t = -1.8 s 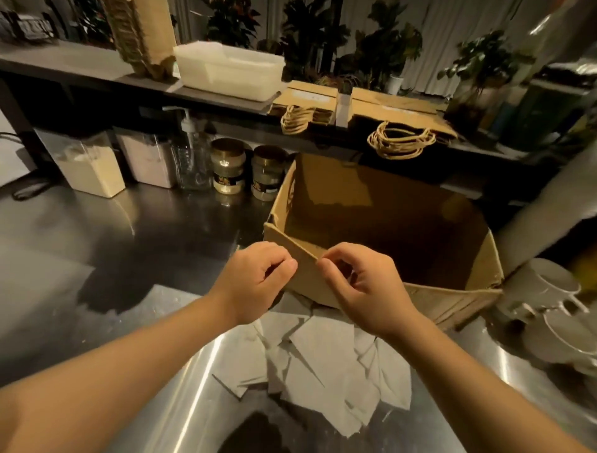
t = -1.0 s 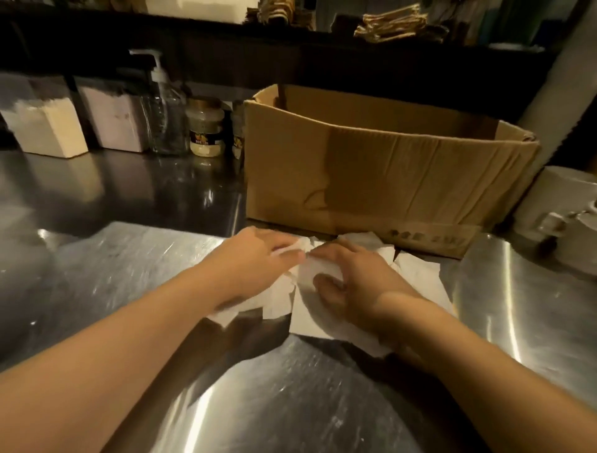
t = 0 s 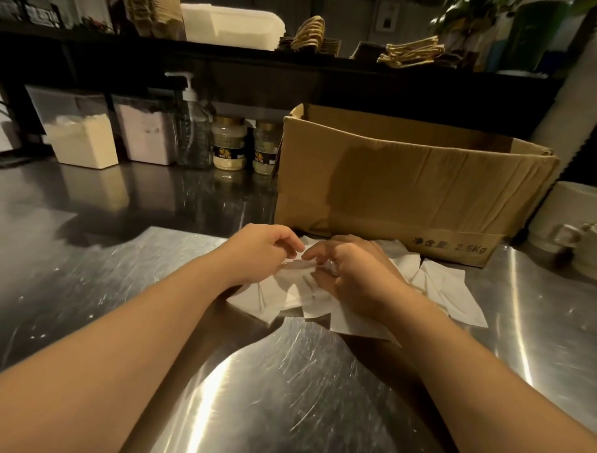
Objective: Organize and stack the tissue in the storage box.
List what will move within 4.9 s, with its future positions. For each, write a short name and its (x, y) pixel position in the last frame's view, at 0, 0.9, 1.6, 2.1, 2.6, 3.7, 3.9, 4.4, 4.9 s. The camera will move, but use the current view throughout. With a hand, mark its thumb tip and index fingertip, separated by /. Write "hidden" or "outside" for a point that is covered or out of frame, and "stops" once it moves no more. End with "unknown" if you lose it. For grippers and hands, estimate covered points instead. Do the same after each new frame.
stack of folded white tissues: (298, 263) (302, 246) (275, 230) (265, 223) (265, 223) (268, 225) (268, 226) (275, 236) (275, 258)
folded white tissue: hidden (288, 296) (288, 296) (288, 296) (274, 284) (278, 279) (277, 281) (296, 262) (299, 265)
left hand: (281, 249)/(305, 250) (312, 209)/(337, 228) (281, 184)/(315, 206) (263, 177)/(294, 191) (265, 178)/(296, 193) (269, 182)/(298, 197) (270, 183)/(299, 199) (296, 196)/(319, 226) (301, 191)/(335, 233)
right hand: (314, 266)/(301, 255) (329, 219)/(324, 229) (324, 225)/(327, 220) (286, 298)/(283, 284) (290, 289)/(280, 282) (291, 287)/(275, 276) (291, 279)/(280, 274) (324, 227)/(320, 233) (324, 228)/(321, 231)

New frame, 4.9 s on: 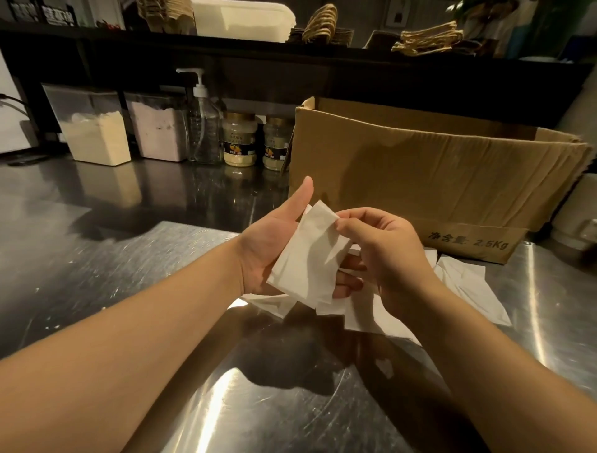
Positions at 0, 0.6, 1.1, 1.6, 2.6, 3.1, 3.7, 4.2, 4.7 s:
stack of folded white tissues: (285, 252) (292, 238) (294, 239) (294, 238) (283, 227) (274, 219) (274, 222) (275, 233) (307, 246)
folded white tissue: (271, 305) (271, 305) (271, 305) (271, 305) (271, 305) (274, 290) (282, 291) (304, 225) (308, 250)
left hand: (312, 182)/(347, 226) (304, 188)/(327, 215) (308, 192)/(325, 214) (309, 194)/(326, 216) (296, 185)/(316, 205) (276, 178)/(298, 197) (279, 181)/(299, 201) (294, 188)/(321, 205) (317, 203)/(337, 217)
right hand: (336, 220)/(333, 224) (296, 265)/(299, 247) (308, 250)/(307, 243) (298, 267)/(296, 251) (307, 241)/(323, 227) (280, 307)/(276, 268) (311, 276)/(291, 269) (323, 221)/(307, 238) (325, 239)/(315, 252)

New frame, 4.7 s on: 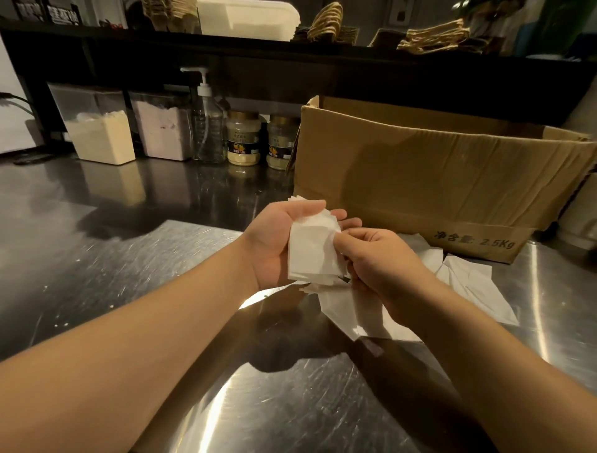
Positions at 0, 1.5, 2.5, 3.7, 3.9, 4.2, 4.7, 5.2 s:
stack of folded white tissues: (312, 245) (285, 225) (293, 231) (298, 228) (297, 231) (300, 241) (319, 255) (317, 263)
folded white tissue: hidden hidden (381, 267) (362, 252) (325, 245) (325, 250) hidden hidden
left hand: (322, 202)/(342, 216) (290, 186)/(309, 203) (308, 192)/(328, 211) (311, 193)/(332, 206) (315, 189)/(345, 216) (306, 176)/(350, 215) (338, 239)/(349, 231) (341, 251)/(349, 239)
right hand: (330, 237)/(320, 250) (372, 205)/(371, 203) (391, 256)/(375, 250) (366, 220)/(359, 223) (350, 223)/(344, 232) (342, 219)/(339, 231) (338, 224)/(358, 215) (329, 239)/(339, 233)

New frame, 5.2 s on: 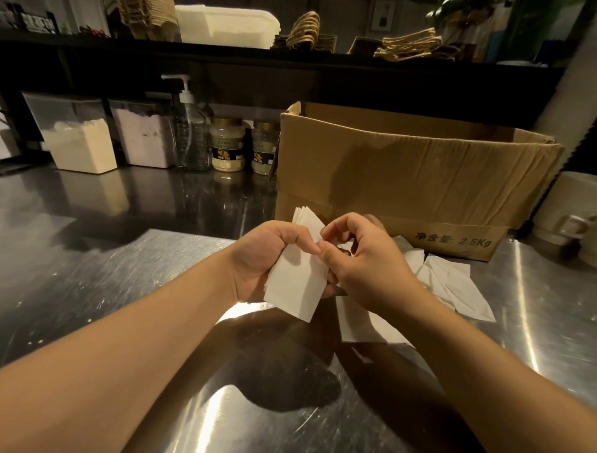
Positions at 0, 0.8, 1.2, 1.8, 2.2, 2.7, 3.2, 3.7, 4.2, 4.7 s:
stack of folded white tissues: (298, 268) (298, 269) (295, 255) (281, 238) (273, 234) (275, 236) (275, 236) (275, 237) (274, 237) (270, 235)
folded white tissue: hidden hidden hidden hidden (349, 256) (346, 254) (345, 254) (350, 257) (361, 220) (338, 268)
left hand: (320, 256)/(330, 243) (319, 265)/(330, 250) (316, 233)/(335, 233) (297, 209)/(316, 216) (283, 198)/(297, 208) (286, 200)/(300, 211) (287, 201)/(300, 211) (287, 202)/(300, 212) (286, 203)/(298, 213) (281, 201)/(292, 209)
right hand: (310, 244)/(319, 238) (318, 240)/(326, 242) (286, 283)/(314, 190) (342, 216)/(349, 199) (335, 270)/(340, 240) (354, 257)/(354, 246) (349, 256)/(353, 242) (341, 254)/(356, 241) (367, 207)/(366, 202) (341, 247)/(343, 232)

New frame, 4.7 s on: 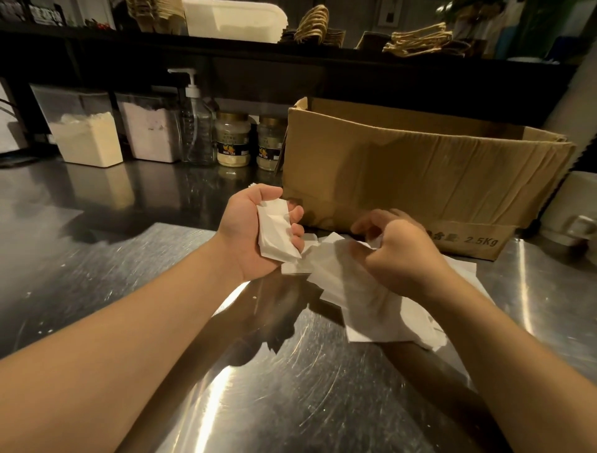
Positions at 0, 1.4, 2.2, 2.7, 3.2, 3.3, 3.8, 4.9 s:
stack of folded white tissues: (276, 230) (282, 230) (289, 241) (291, 236) (299, 225) (302, 240) (308, 262) (298, 237)
folded white tissue: (343, 264) (342, 249) (321, 263) (311, 267) (316, 255) (335, 261) (318, 258) hidden
left hand: (288, 196)/(299, 204) (295, 198)/(308, 207) (305, 181)/(339, 210) (314, 202)/(336, 223) (310, 190)/(340, 226) (311, 189)/(342, 226) (324, 196)/(349, 230) (318, 200)/(326, 213)
right hand: (346, 243)/(349, 228) (348, 213)/(344, 218) (332, 221)/(323, 227) (316, 234)/(321, 214) (346, 216)/(344, 227) (357, 209)/(353, 224) (341, 217)/(338, 213) (300, 250)/(311, 245)

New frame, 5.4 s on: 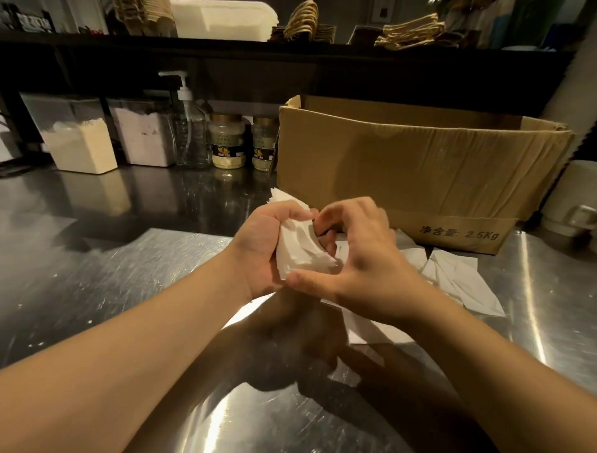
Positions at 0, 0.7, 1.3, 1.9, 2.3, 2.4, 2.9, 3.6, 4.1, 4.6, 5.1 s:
stack of folded white tissues: (300, 245) (307, 258) (305, 270) (305, 267) (303, 257) (303, 251) (298, 234) (294, 224) (275, 219) stops
folded white tissue: hidden hidden hidden hidden hidden hidden hidden hidden (329, 270) (334, 272) (370, 238)
left hand: (317, 216)/(330, 212) (326, 232)/(342, 221) (320, 260)/(344, 239) (327, 253)/(349, 238) (322, 233)/(339, 227) (321, 227)/(343, 224) (304, 205)/(324, 195) (301, 193)/(328, 190) (273, 183)/(292, 189) (277, 187)/(297, 196) (278, 188)/(296, 194)
right hand: (282, 278)/(309, 222) (291, 317)/(307, 178) (316, 233)/(319, 222) (324, 247)/(324, 187) (291, 313)/(303, 185) (285, 300)/(305, 188) (297, 246)/(300, 251) (322, 224)/(311, 253) (319, 259)/(323, 234) (325, 251)/(329, 250) (357, 217)/(355, 220)

